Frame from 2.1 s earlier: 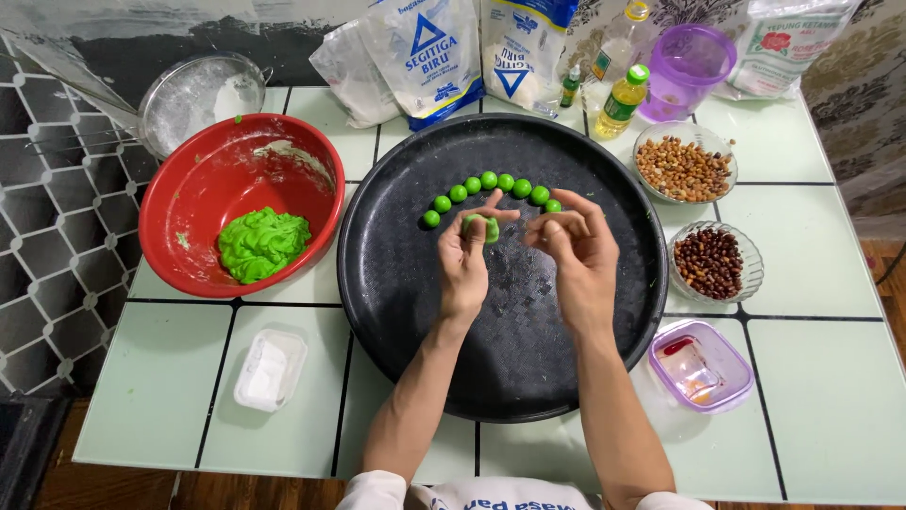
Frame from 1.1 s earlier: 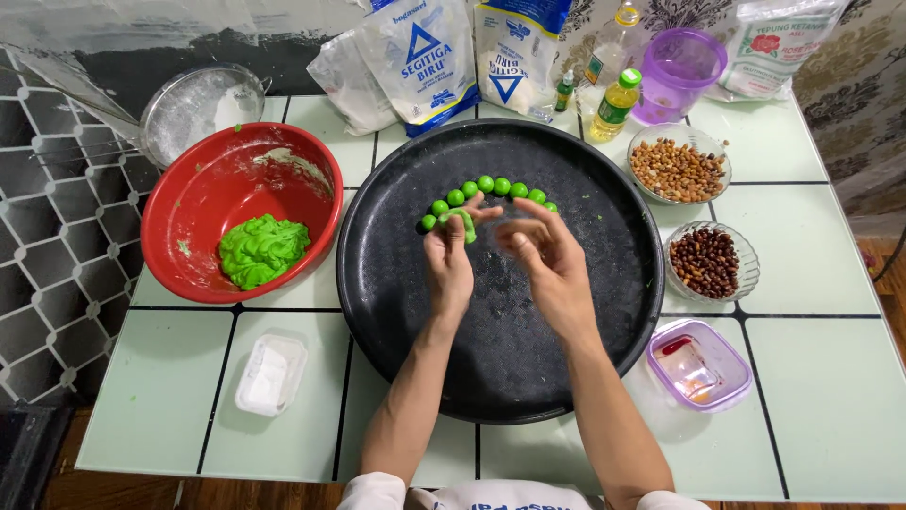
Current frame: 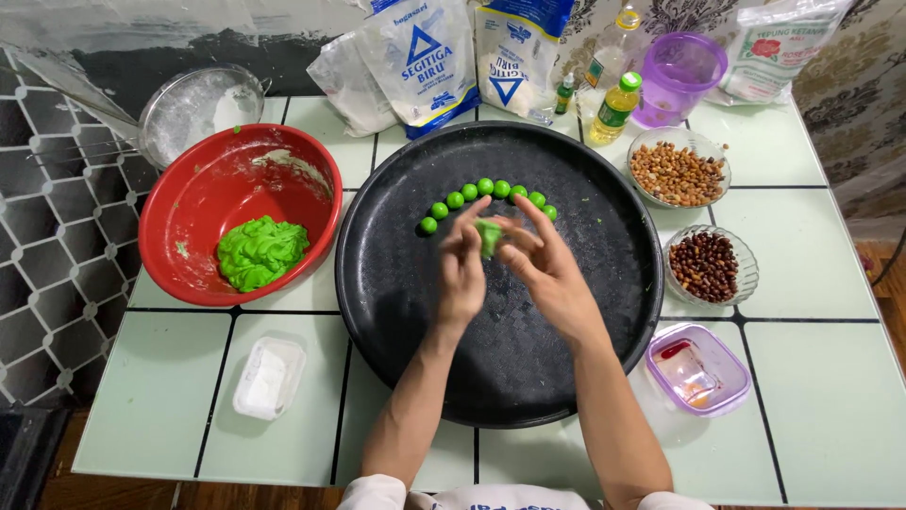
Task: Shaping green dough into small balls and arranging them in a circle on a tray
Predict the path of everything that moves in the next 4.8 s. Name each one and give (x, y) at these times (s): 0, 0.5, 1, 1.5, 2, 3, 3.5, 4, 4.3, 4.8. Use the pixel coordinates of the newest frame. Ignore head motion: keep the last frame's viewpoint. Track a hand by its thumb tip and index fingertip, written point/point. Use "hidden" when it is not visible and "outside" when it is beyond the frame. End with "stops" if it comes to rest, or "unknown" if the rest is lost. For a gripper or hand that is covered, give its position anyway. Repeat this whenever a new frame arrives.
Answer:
small piece of green dough: (488, 235) (508, 227) (506, 233) (515, 223) (504, 233) (513, 231) (508, 216) (521, 231) (515, 238) (483, 225)
left hand: (466, 223)/(503, 218) (482, 216)/(497, 205) (492, 226)/(508, 214) (488, 217)/(511, 204) (493, 225)/(514, 211) (494, 235)/(505, 187) (496, 216)/(510, 192) (507, 242)/(520, 213) (500, 226)/(515, 217) (475, 218)/(486, 205)
right hand: (505, 249)/(514, 197) (517, 238)/(532, 190) (521, 234)/(525, 194) (530, 231)/(546, 185) (504, 245)/(517, 195) (509, 250)/(519, 196) (507, 247)/(519, 189) (509, 244)/(520, 197) (522, 245)/(538, 194) (517, 241)/(524, 195)

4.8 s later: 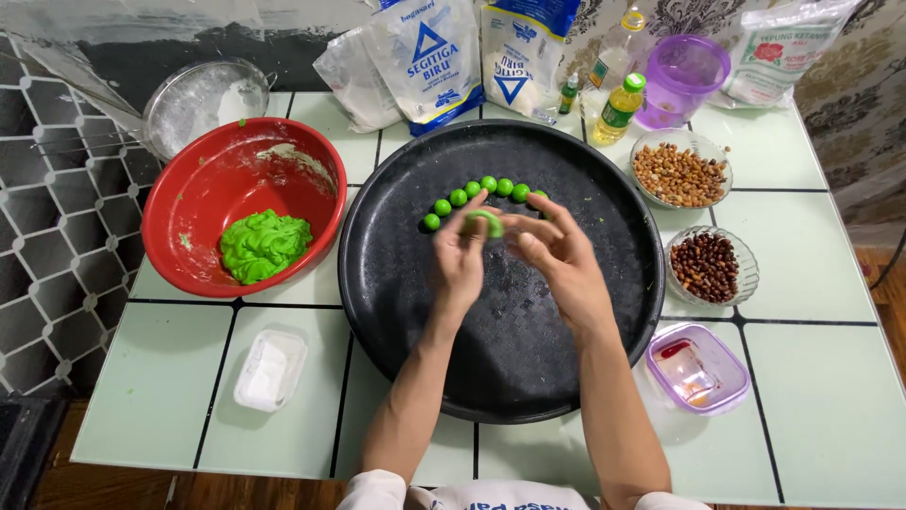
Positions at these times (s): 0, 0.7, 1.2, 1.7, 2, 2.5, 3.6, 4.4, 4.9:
small piece of green dough: (487, 222) (509, 209) (522, 230) (516, 218) (503, 232) (526, 215) (516, 217) (510, 231) (521, 214)
left hand: (479, 216)/(489, 203) (495, 224)/(506, 189) (509, 229)/(524, 199) (506, 226)/(515, 197) (493, 222)/(506, 200) (506, 216)/(520, 198) (509, 226)/(522, 201) (492, 226)/(506, 184) (502, 228)/(512, 198)
right hand: (520, 238)/(528, 193) (515, 232)/(538, 182) (515, 243)/(526, 197) (520, 238)/(534, 181) (513, 241)/(529, 196) (533, 225)/(550, 182) (512, 243)/(548, 182) (510, 245)/(518, 199) (521, 238)/(542, 181)

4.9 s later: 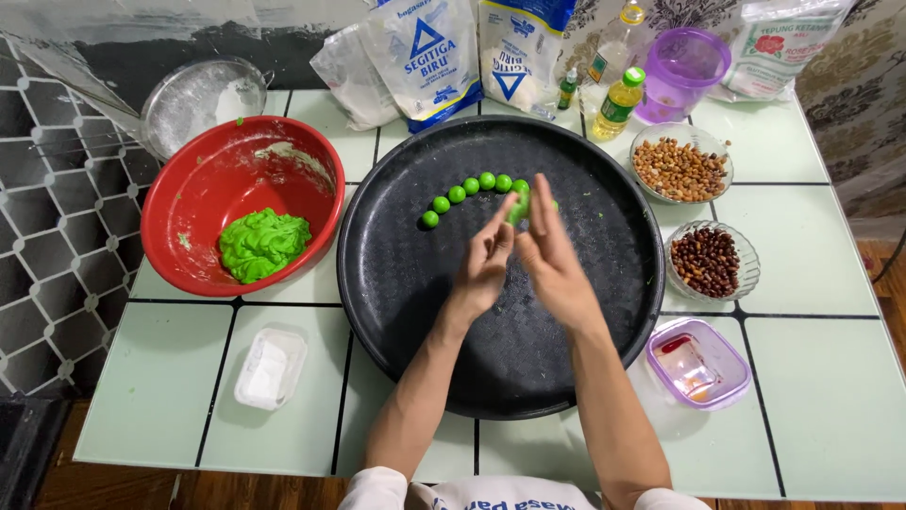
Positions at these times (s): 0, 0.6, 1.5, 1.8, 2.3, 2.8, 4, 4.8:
small piece of green dough: (518, 210) (515, 226) (484, 224) (510, 228) (500, 207) (509, 223) (511, 234) (504, 222)
left hand: (500, 224)/(509, 194) (498, 229)/(514, 183) (482, 216)/(493, 203) (513, 226)/(505, 192) (503, 221)/(504, 198) (508, 229)/(502, 188) (520, 232)/(512, 197) (490, 216)/(505, 178)
right hand: (518, 234)/(540, 176) (518, 235)/(532, 188) (511, 232)/(524, 185) (512, 236)/(525, 190) (517, 234)/(519, 188) (518, 237)/(528, 192) (512, 242)/(521, 195) (507, 235)/(520, 186)

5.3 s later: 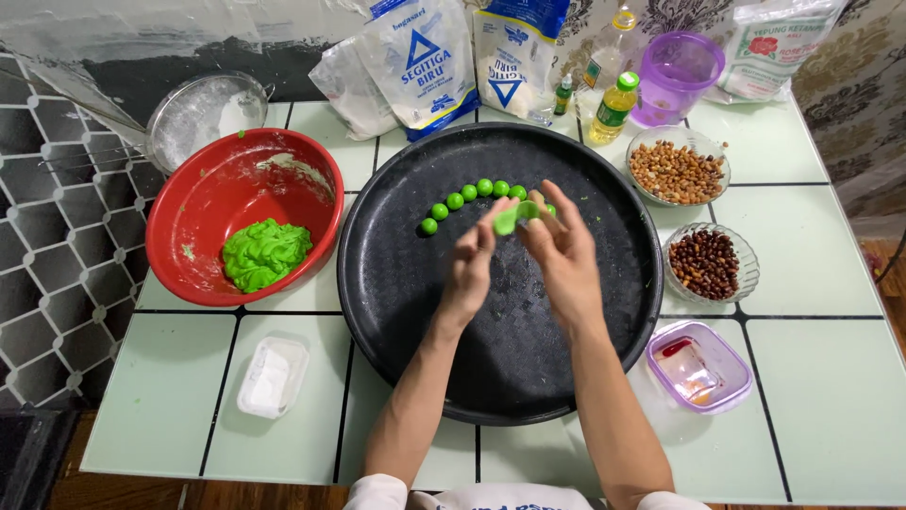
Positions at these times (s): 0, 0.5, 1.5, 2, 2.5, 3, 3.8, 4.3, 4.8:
small piece of green dough: (515, 215) (497, 224) (478, 220) (508, 229) (481, 223) (511, 244) (515, 229) (480, 224) (512, 230)
left hand: (479, 221)/(506, 197) (488, 222)/(501, 193) (476, 212)/(494, 214) (486, 215)/(502, 208) (475, 216)/(493, 212) (496, 221)/(513, 216) (496, 228)/(527, 212) (491, 217)/(504, 213) (512, 233)/(505, 198)
right hand: (529, 222)/(543, 183) (512, 232)/(516, 194) (504, 236)/(511, 191) (521, 232)/(533, 192) (518, 230)/(520, 194) (516, 238)/(526, 197) (516, 243)/(525, 200) (496, 241)/(524, 181) (510, 239)/(522, 193)

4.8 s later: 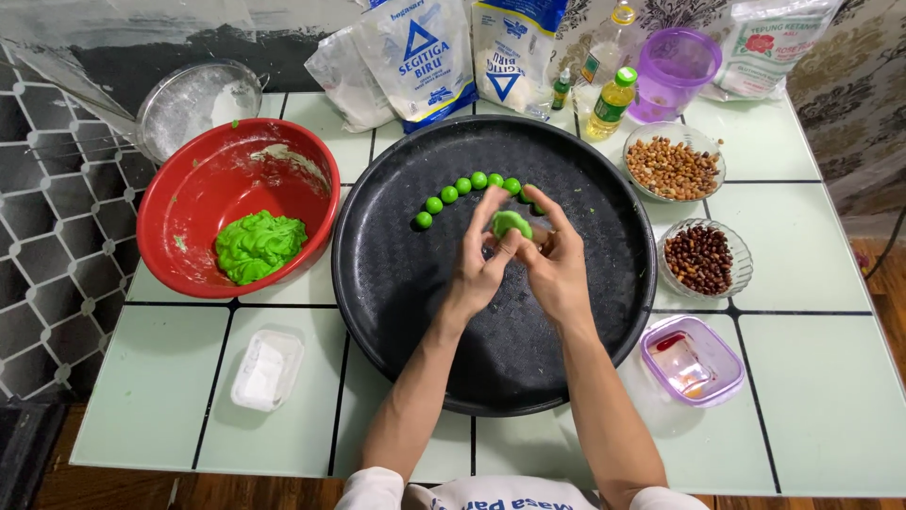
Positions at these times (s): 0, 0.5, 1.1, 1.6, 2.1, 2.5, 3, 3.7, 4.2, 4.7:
small piece of green dough: (510, 225) (525, 208) (505, 232) (522, 211) (515, 221) (515, 231) (496, 229) (471, 208) (509, 221) (500, 209)
left hand: (511, 228)/(503, 193) (511, 233)/(515, 195) (499, 224)/(492, 183) (515, 236)/(517, 201) (503, 226)/(505, 204) (493, 221)/(504, 202) (494, 222)/(502, 213) (479, 197)/(478, 192) (497, 221)/(501, 189) (498, 223)/(511, 221)
right hand: (508, 234)/(521, 189) (518, 224)/(538, 179) (508, 236)/(515, 196) (532, 221)/(538, 181) (546, 226)/(538, 196) (550, 224)/(549, 191) (516, 232)/(521, 196) (503, 230)/(496, 193) (503, 236)/(510, 193) (501, 224)/(507, 180)

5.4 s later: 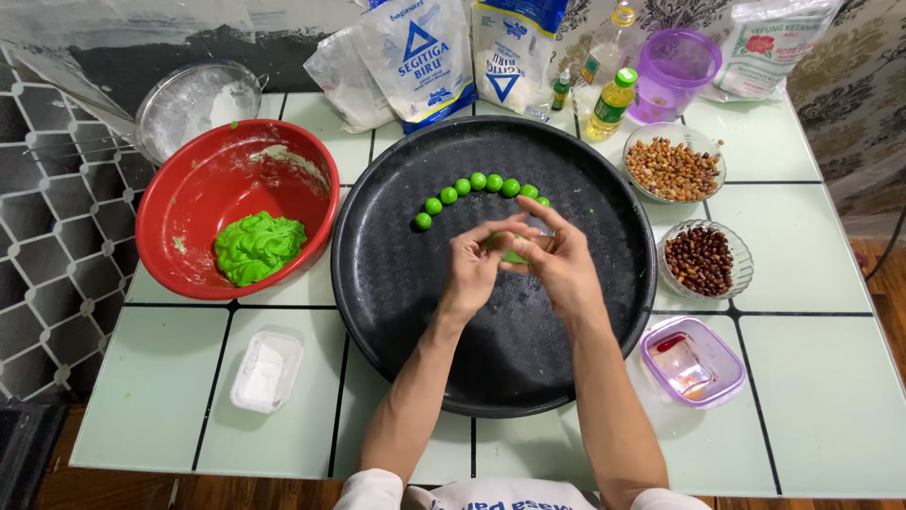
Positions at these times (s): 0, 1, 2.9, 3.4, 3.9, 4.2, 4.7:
small piece of green dough: (510, 251) (509, 224) (482, 281) (498, 277) (514, 274) stops
left hand: (516, 233)/(527, 221) (490, 211)/(516, 205) (468, 226)/(464, 163) (469, 245)/(483, 173) (486, 260)/(505, 195) (468, 230)/(483, 175) (498, 252)/(537, 197)
right hand: (513, 237)/(521, 198) (521, 231)/(530, 190) (536, 230)/(564, 146) (537, 228)/(571, 148) (516, 231)/(568, 159) (550, 224)/(578, 153) (615, 206)/(636, 154)

